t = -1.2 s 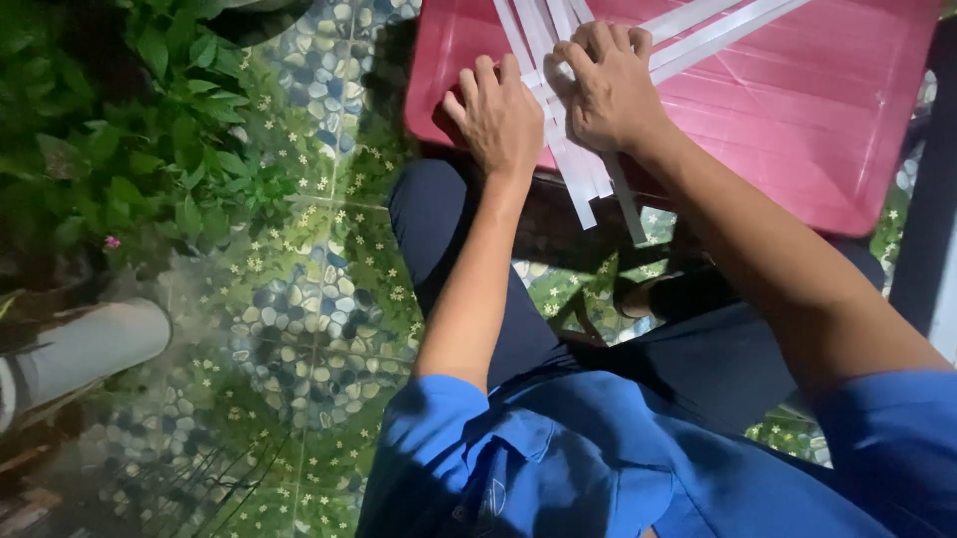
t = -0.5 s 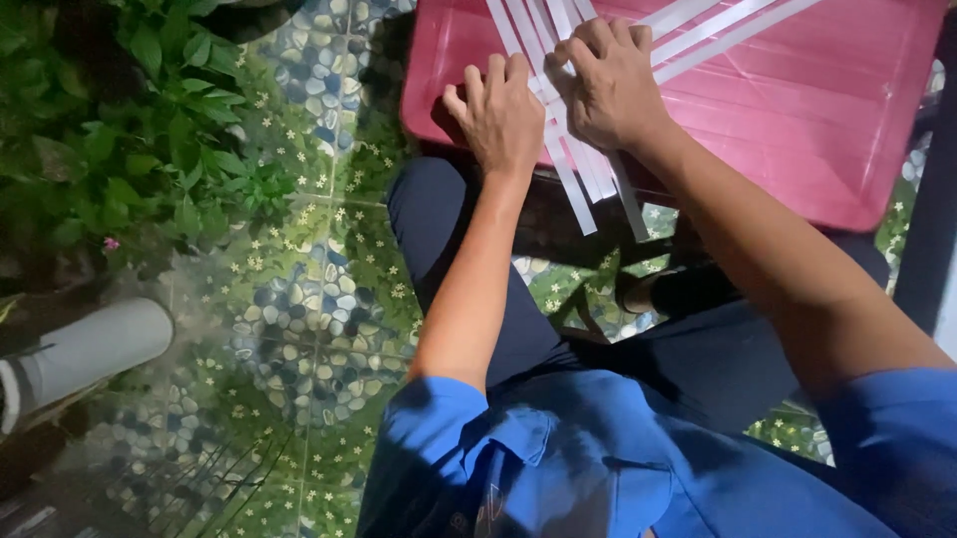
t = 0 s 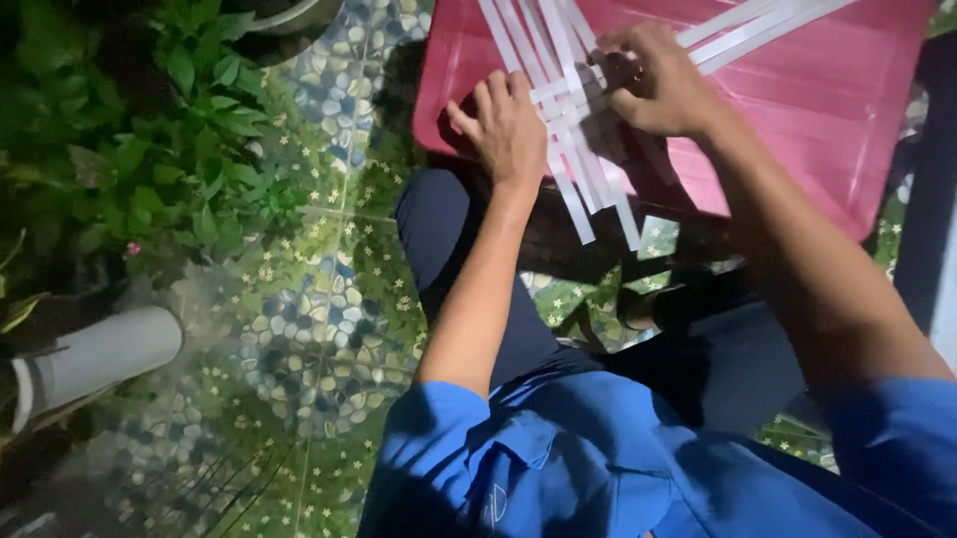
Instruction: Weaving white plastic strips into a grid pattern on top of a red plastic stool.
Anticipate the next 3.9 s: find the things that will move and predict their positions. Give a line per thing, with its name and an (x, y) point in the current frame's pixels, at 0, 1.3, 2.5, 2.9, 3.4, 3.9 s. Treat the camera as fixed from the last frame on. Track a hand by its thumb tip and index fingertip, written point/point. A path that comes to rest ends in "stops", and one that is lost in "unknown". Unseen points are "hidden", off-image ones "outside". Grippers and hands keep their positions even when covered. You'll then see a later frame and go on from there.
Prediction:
left hand: (510, 102)/(517, 80) (545, 204)/(508, 85) (553, 181)/(512, 62) (557, 182)/(516, 73) (562, 181)/(518, 95) (557, 177)/(526, 104)
right hand: (619, 98)/(601, 49) (637, 135)/(608, 71) (629, 139)/(595, 67) stops

